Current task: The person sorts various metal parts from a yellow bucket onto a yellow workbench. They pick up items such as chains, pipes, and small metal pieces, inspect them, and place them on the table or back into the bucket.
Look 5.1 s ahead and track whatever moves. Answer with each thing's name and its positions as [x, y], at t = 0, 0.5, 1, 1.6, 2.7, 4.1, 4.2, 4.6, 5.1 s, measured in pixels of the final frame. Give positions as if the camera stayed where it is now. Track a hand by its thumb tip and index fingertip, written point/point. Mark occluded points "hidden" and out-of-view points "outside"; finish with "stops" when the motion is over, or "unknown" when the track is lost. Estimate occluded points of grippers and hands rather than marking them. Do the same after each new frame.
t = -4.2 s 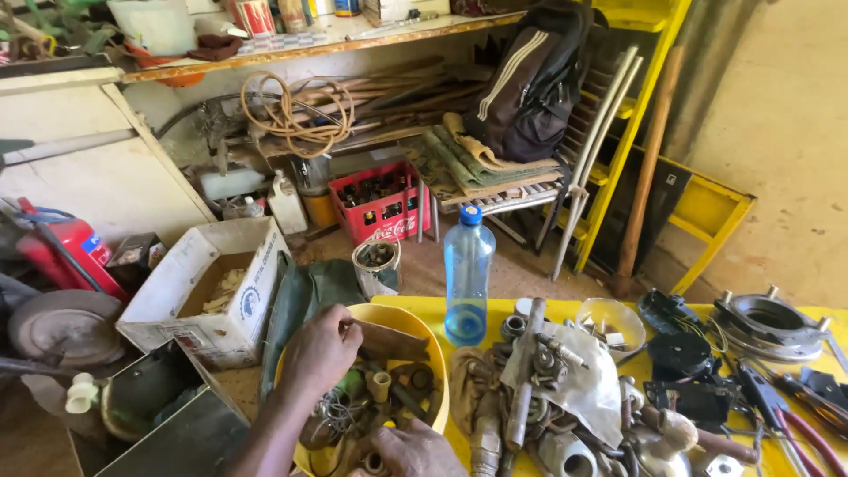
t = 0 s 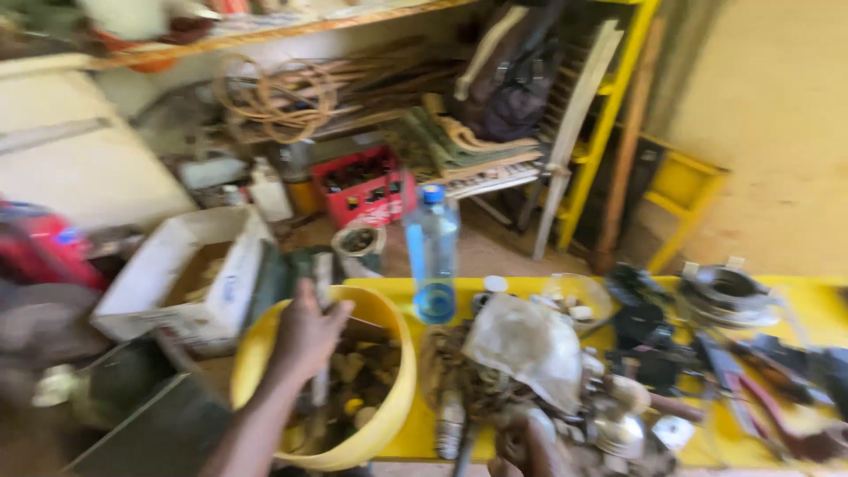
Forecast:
long straight metal pipe: [322, 325] [326, 324] [330, 324] [339, 333] [337, 329] [331, 333] [329, 333] [331, 328] [331, 326]
translucent plastic bag: [526, 347] [526, 347] [526, 347] [526, 347] [356, 376] hidden hidden hidden hidden
brown pipe elbow fitting: [506, 468] [826, 444] [787, 426] [831, 453] stops
metal tap valve: hidden hidden hidden hidden [544, 350] [539, 343] [540, 338] [537, 325] [575, 328]
right hand: [488, 462]/[500, 430] [809, 432]/[827, 420] [784, 421]/[788, 407] [598, 392]/[598, 366] [368, 408]/[368, 408] [525, 342]/[536, 314] [545, 347]/[546, 310] [562, 330]/[552, 307] [571, 325]/[551, 313]

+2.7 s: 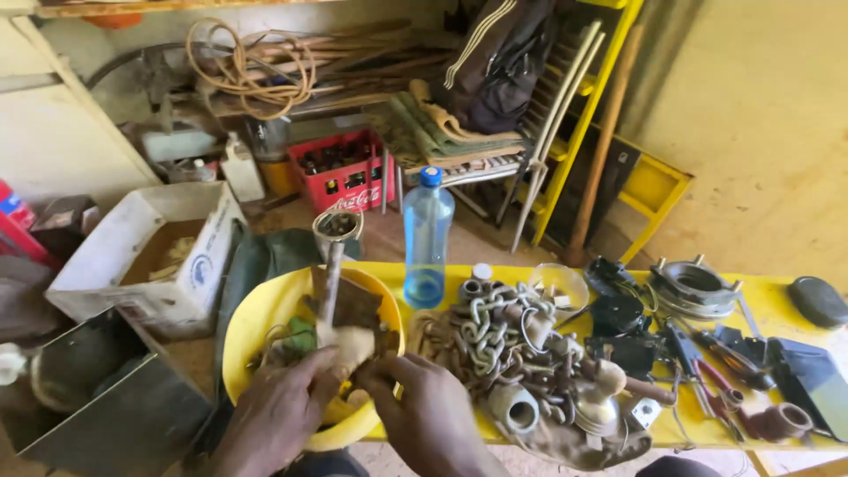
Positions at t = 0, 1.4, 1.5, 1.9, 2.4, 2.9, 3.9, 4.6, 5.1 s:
metal tap valve: [535, 325] [528, 318] [529, 314] [527, 301] [565, 303] [588, 286] [732, 357] [731, 371] [728, 368]
left hand: [342, 369]/[339, 350] [359, 352]/[365, 336] [359, 353]/[363, 338] [360, 353]/[364, 340] [363, 352]/[364, 342] [355, 343]/[359, 338] [352, 349]/[354, 341] [359, 358]/[360, 347] [356, 357]/[357, 348]
right hand: [365, 380]/[363, 380] [511, 319]/[520, 295] [529, 325]/[530, 291] [545, 310]/[536, 288] [557, 303]/[537, 293] [580, 285]/[580, 250] [745, 365]/[738, 342] [760, 359]/[745, 348] [771, 347]/[761, 337]

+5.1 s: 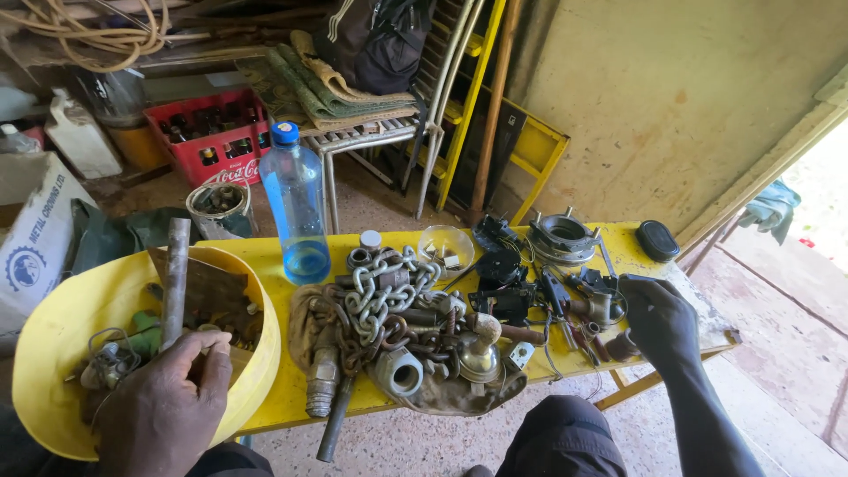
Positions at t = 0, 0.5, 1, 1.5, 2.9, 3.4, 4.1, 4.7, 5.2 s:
long straight metal pipe: [175, 289] [177, 289] [177, 291] [167, 305] stops
shower head with cream pipe neck: [478, 350] [483, 357] [494, 310] [273, 330] [40, 335] [49, 340] [60, 334] [54, 334] [48, 339]
silver chain: [379, 291] [379, 291] [379, 291] [379, 291] [379, 291] [379, 291] [377, 294] [374, 298] [406, 218]
left hand: [223, 351]/[226, 340] [228, 349]/[231, 337] [230, 352]/[234, 337] [281, 399]/[215, 291] outside outside [10, 347]/outside [2, 345]/outside outside
right hand: [628, 288]/[621, 281] [479, 343]/[472, 308] [505, 289]/[509, 261] [305, 302]/[303, 271] [323, 305]/[318, 291] [345, 397]/[298, 384] [367, 361]/[371, 286] [369, 314]/[368, 289] [461, 151]/[463, 161]

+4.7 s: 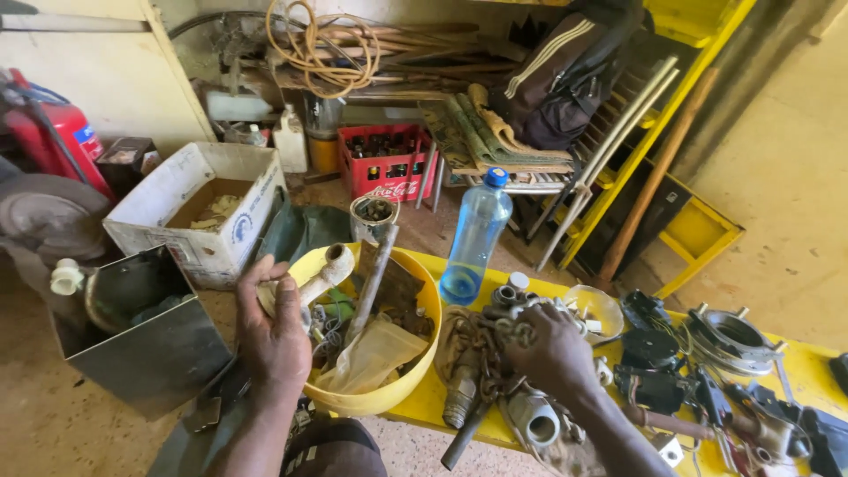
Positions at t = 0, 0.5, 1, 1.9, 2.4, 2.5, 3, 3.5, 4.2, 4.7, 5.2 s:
shower head with cream pipe neck: [311, 284] [308, 286] [288, 284] [279, 287] [288, 286] [283, 288] [292, 290] [296, 293] [296, 287] stops
silver chain: [530, 331] [596, 268] [504, 275] [346, 287] [339, 332] stops
rusty brown chain: [493, 371] [493, 371] [493, 371] [493, 371] [493, 371] [493, 371] [500, 368] [504, 365] [545, 251] [537, 193] [465, 262]
left hand: [285, 282]/[269, 259] [280, 286]/[265, 264] [249, 292]/[247, 270] [240, 296]/[234, 274] [250, 292]/[243, 271] [247, 293]/[240, 270] [257, 294]/[247, 271] [260, 293]/[250, 270] [258, 293]/[250, 270] [264, 289]/[256, 267] [265, 287]/[258, 266]
right hand: [511, 344]/[512, 321] [658, 219]/[659, 229] unknown

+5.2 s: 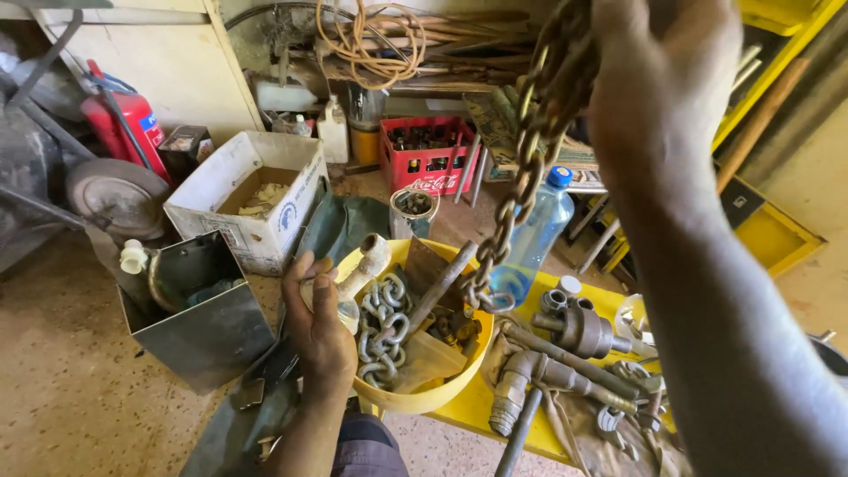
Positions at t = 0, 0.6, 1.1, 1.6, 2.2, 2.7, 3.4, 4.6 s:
shower head with cream pipe neck: [351, 281] [353, 280] [365, 288] [373, 286] [376, 295] [377, 274] [395, 280] [391, 286]
rusty brown chain: [523, 261] [453, 316] [473, 316] stops
light grey pipe coupling: hidden hidden hidden outside hidden hidden hidden [444, 381]
metal pipe with threaded elbow: [530, 370] [530, 370] [530, 370] [530, 370] [530, 370] [530, 370] [530, 370] [546, 387]
left hand: [317, 280]/[309, 258] [323, 282]/[314, 259] [342, 278]/[329, 256] [349, 276]/[336, 256] [357, 282]/[351, 268] [353, 269]/[339, 247] [401, 272]/[365, 261] [370, 255]/[360, 252]

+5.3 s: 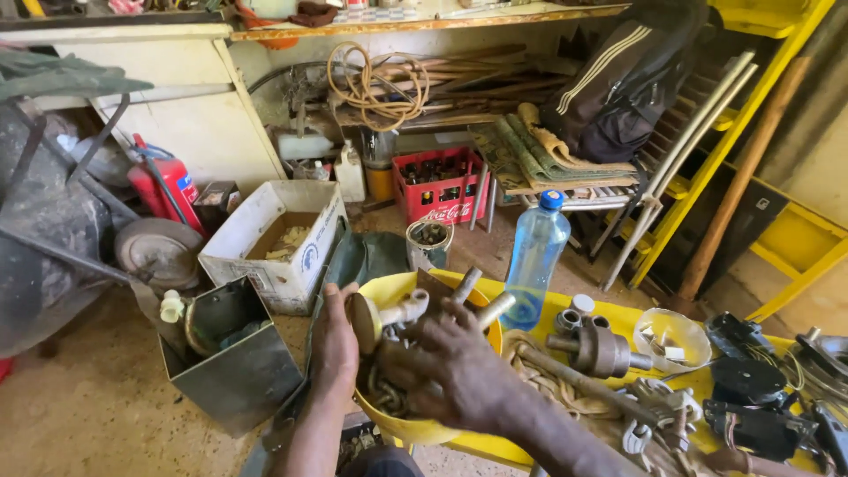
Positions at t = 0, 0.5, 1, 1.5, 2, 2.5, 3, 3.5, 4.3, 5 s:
shower head with cream pipe neck: [384, 317] [390, 327] [384, 334] [390, 327] [387, 332] [392, 339] stops
metal pipe with threaded elbow: [444, 351] [433, 370] [426, 375] stops
short dark metal pipe: [554, 430] [554, 430] outside [545, 340] [413, 339] [407, 326] stops
round metal valve body with shaft: [600, 351] [600, 351] [600, 351] [600, 351] [600, 351] [598, 353] [586, 347] [598, 347] [418, 298] [423, 299]
left hand: [330, 289]/[357, 287] [380, 295]/[370, 290] [386, 300]/[371, 294] [368, 291]/[371, 302] [397, 307]/[374, 288] [410, 338]/[396, 318] [406, 330]/[396, 318] [400, 329]/[397, 321] [371, 321]/[372, 280] [370, 321]/[378, 293]
right hand: [413, 377]/[391, 351] [389, 411]/[376, 373] [514, 417]/[534, 408] [535, 364]/[552, 318] [437, 331]/[412, 310] [609, 348]/[622, 329] [579, 341]/[594, 332] [582, 343]/[599, 322] [407, 275]/[417, 282] [541, 315]/[584, 283]

